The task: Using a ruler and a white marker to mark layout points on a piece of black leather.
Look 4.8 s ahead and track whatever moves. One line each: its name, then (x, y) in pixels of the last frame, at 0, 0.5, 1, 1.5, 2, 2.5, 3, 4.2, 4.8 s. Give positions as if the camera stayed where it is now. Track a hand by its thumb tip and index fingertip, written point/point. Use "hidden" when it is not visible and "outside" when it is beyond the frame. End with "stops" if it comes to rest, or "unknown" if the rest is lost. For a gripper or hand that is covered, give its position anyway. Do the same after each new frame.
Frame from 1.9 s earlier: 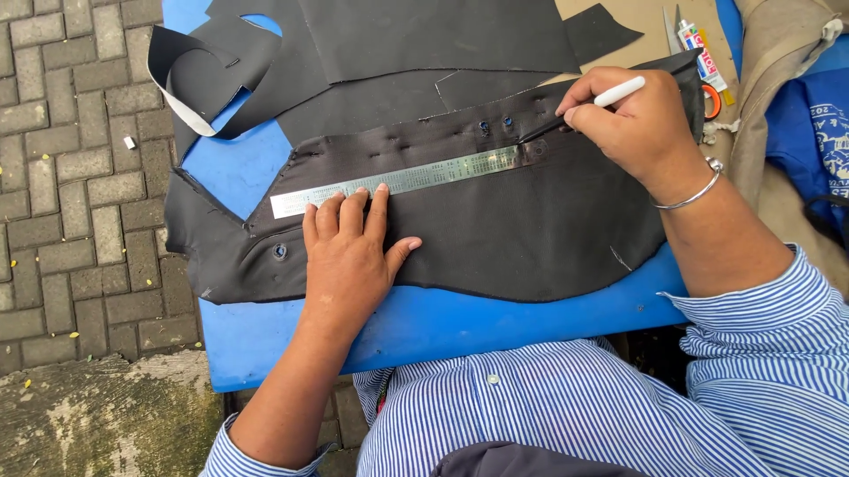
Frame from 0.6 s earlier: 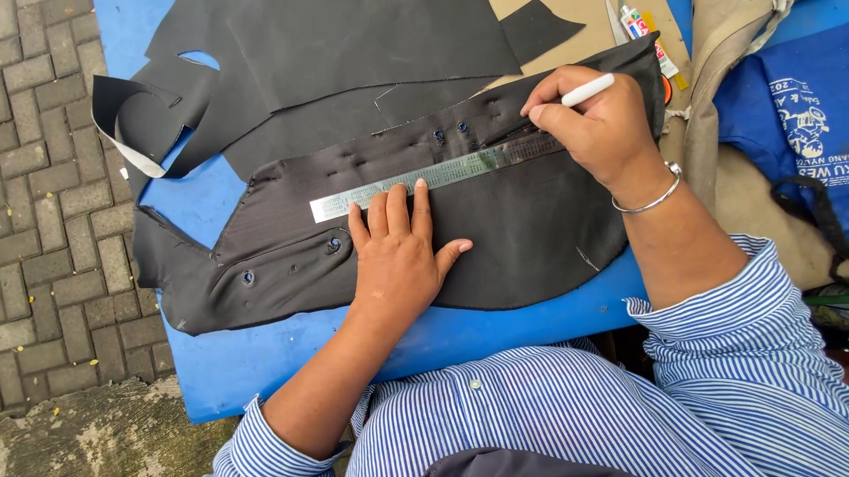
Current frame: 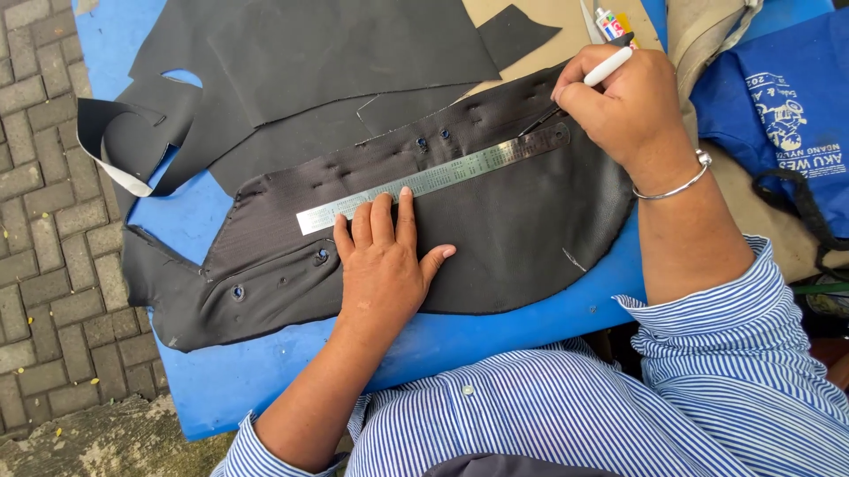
steel ruler: (432, 179) (456, 176) (464, 173) (458, 174) (455, 175) (345, 220) (332, 229) (330, 228) (334, 240)
black marker pen with white cap: (576, 93) (605, 78) (588, 88) (576, 93) (615, 74) (532, 95) (227, 230) (382, 173) (375, 186)
left hand: (453, 244)/(403, 190) (472, 248)/(428, 190) (480, 234)/(434, 180) (501, 247)/(462, 183) (501, 242)/(460, 180) (391, 280)/(351, 225) (382, 292)/(345, 237) (383, 293)/(344, 235) (387, 302)/(349, 245)
right hand: (571, 87)/(557, 93) (597, 66)/(585, 75) (588, 81)/(577, 90) (567, 103)/(558, 104) (613, 61)/(631, 92) (506, 102)/(497, 93) (222, 242)/(204, 230) (371, 180)/(366, 176) (363, 194)/(354, 179)

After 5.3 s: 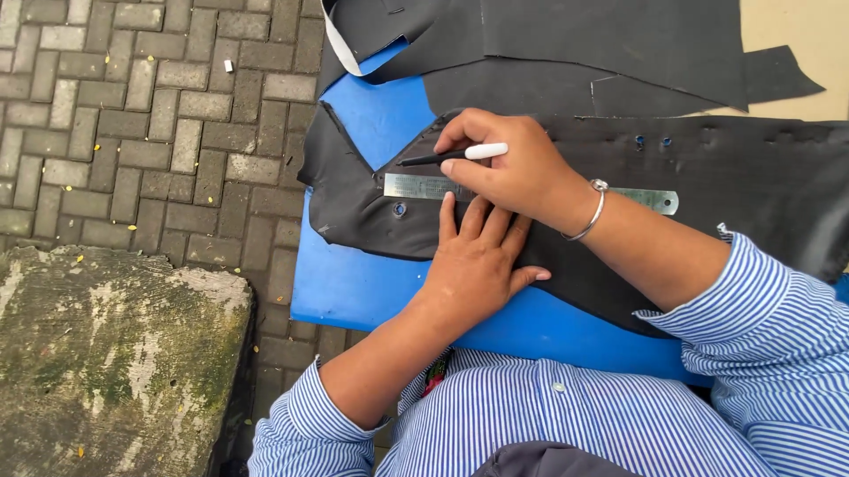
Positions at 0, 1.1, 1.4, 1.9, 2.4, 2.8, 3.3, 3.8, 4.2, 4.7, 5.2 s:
steel ruler: (528, 193) (544, 192) (591, 202) (605, 199) (609, 200) (637, 201) (643, 204) (658, 206) (694, 206) (694, 207) (691, 200)
black marker pen with white cap: (451, 156) (701, 165) (679, 177) (650, 186) (782, 182) (782, 184) (793, 186) outside outside (812, 181) (796, 181)
left hand: (547, 274)/(529, 206) (572, 274)/(550, 204) (626, 289)/(603, 214) (632, 284)/(606, 210) (632, 284)/(611, 210) (666, 289)/(641, 214) (666, 287)/(644, 213) (673, 290)/(657, 218) (715, 293)/(696, 218) (716, 291)/(697, 217) (710, 285)/(693, 214)
right hand: (450, 159)/(441, 144) (692, 168)/(686, 155) (671, 180)/(665, 171) (640, 187)/(639, 179) (766, 183)/(762, 179) (764, 183)/(762, 179) (783, 183)/(778, 184) outside outside (798, 179)/(796, 181) (784, 179)/(782, 181)

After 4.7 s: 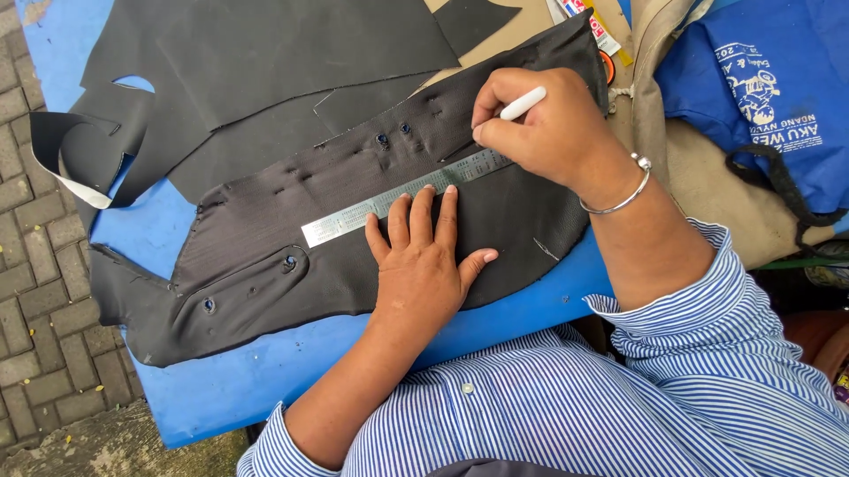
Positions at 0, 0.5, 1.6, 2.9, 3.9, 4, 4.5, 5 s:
steel ruler: (439, 183) (434, 178) (438, 177) (298, 253) (292, 255) (297, 252) (320, 252) (367, 224)
black marker pen with white cap: (494, 125) (482, 131) (568, 86) (201, 263) (336, 203) (360, 192) (358, 196) (358, 199)
left hand: (495, 248)/(449, 190) (489, 245)/(446, 188) (487, 243)/(443, 184) (355, 307)/(305, 256) (353, 307)/(305, 256) (353, 307)/(306, 255) (380, 309)/(332, 253) (426, 286)/(376, 228)
right hand: (483, 127)/(482, 130) (472, 133)/(473, 136) (561, 85)/(557, 86) (202, 270)/(192, 264) (331, 209)/(328, 206) (356, 198)/(354, 198) (360, 197)/(358, 199) (364, 199)/(358, 200)

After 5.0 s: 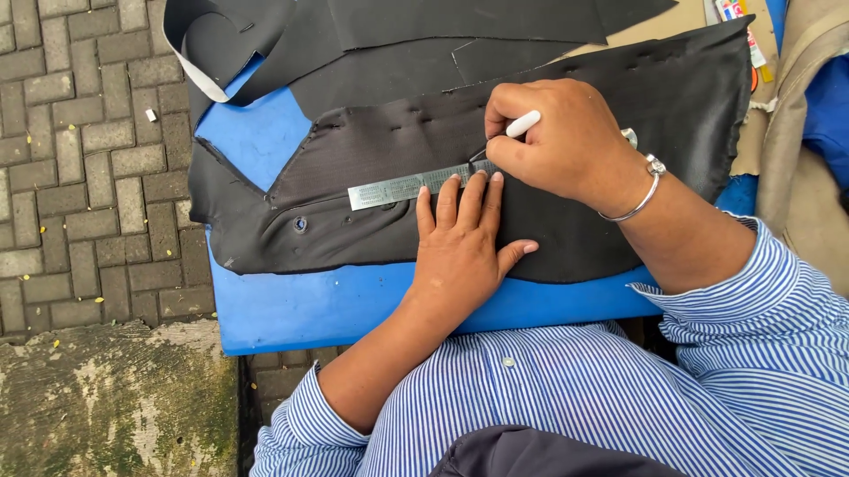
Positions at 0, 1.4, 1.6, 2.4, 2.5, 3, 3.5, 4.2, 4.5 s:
steel ruler: (491, 170) (517, 167) (542, 159) (540, 159) (539, 160) (430, 198) (419, 201) stops
black marker pen with white cap: (503, 139) (677, 106) (680, 111) (735, 98) (748, 87) (507, 138) (328, 193) (477, 161) (570, 143)
left hand: (536, 243)/(497, 176) (552, 243)/(523, 177) (579, 237)/(547, 170) (579, 235)/(548, 169) (575, 239)/(546, 172) (464, 266)/(434, 205) (463, 274)/(431, 214) (461, 271)/(430, 209) (462, 266)/(430, 204)
right hand: (509, 139)/(502, 140) (677, 105)/(667, 111) (678, 109)/(671, 113) (736, 98)/(722, 103) (732, 88)/(727, 83) (488, 147)/(485, 137) (326, 199)/(317, 189) (467, 162)/(465, 157) (561, 147)/(558, 148)

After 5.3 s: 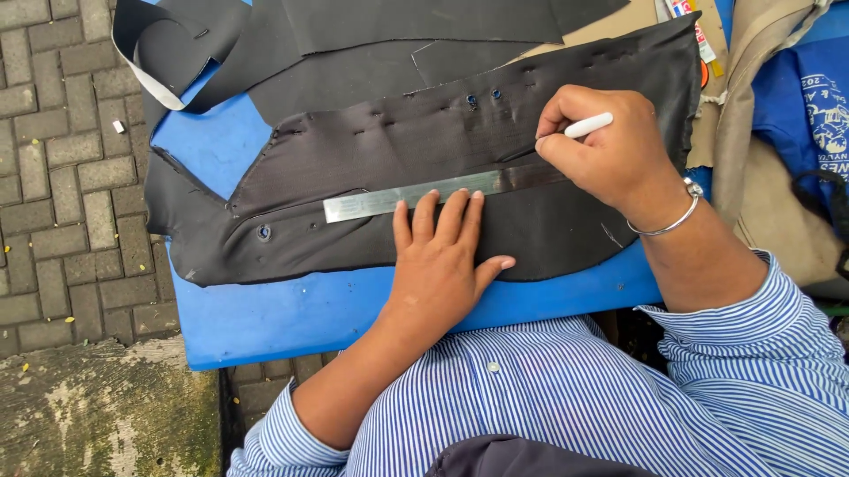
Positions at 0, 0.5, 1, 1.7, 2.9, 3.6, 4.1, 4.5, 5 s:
steel ruler: (466, 188) (480, 179) (486, 177) (470, 188) (360, 150) (379, 145) (384, 143) (381, 145) (420, 145)
black marker pen with white cap: (554, 140) (584, 135) (711, 108) (582, 135) (455, 116) (281, 120) (377, 101) (483, 93) (510, 102)
left hand: (512, 258)/(477, 193) (530, 246)/(494, 182) (521, 234)/(493, 180) (403, 207)/(417, 188) (355, 189)/(328, 158) (361, 188)/(325, 155) (363, 194)/(326, 155) (362, 192)/(326, 152) (423, 206)/(388, 151)
right hand: (551, 138)/(549, 144) (580, 134)/(576, 138) (688, 109)/(683, 102) (587, 165)/(560, 151) (439, 132)/(422, 97) (269, 129)/(265, 115) (363, 108)/(359, 103) (471, 95)/(465, 99) (495, 99)/(485, 94)

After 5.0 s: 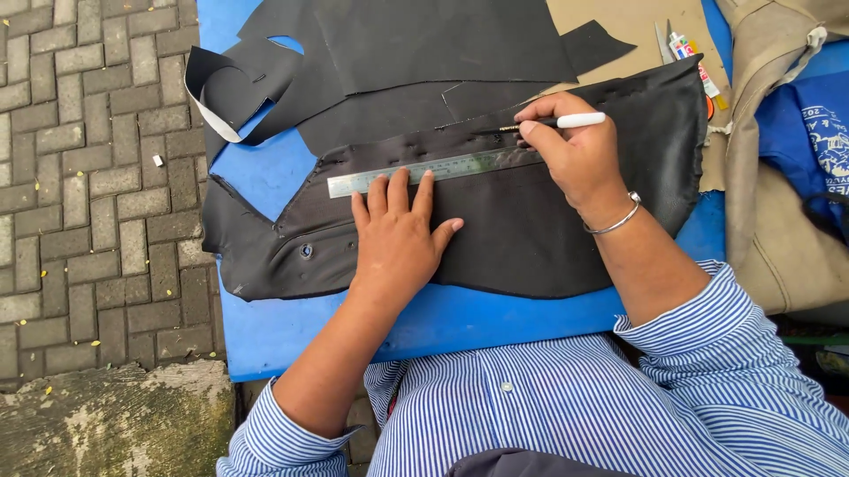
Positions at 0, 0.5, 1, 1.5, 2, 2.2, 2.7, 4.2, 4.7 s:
steel ruler: (455, 166) (466, 159) (467, 158) (491, 156) (497, 154) (499, 153) (513, 150) (548, 146) (545, 149)
black marker pen with white cap: (540, 126) (505, 137) (590, 111) (636, 99) (614, 117) (631, 109) (689, 91) (708, 89) (695, 93)
left hand: (458, 221)/(426, 172) (465, 216)/(433, 167) (463, 214)/(434, 165) (483, 213)/(456, 165) (496, 209)/(463, 161) (497, 205)/(462, 160) (510, 207)/(478, 158) (543, 206)/(513, 155) (544, 209)/(510, 156)
right hand: (526, 124)/(517, 120) (494, 139)/(489, 130) (583, 113)/(573, 113) (629, 101)/(612, 89) (590, 121)/(590, 115) (605, 116)/(602, 115) (659, 91)/(658, 92) (694, 90)/(690, 94) (686, 91)/(681, 97)

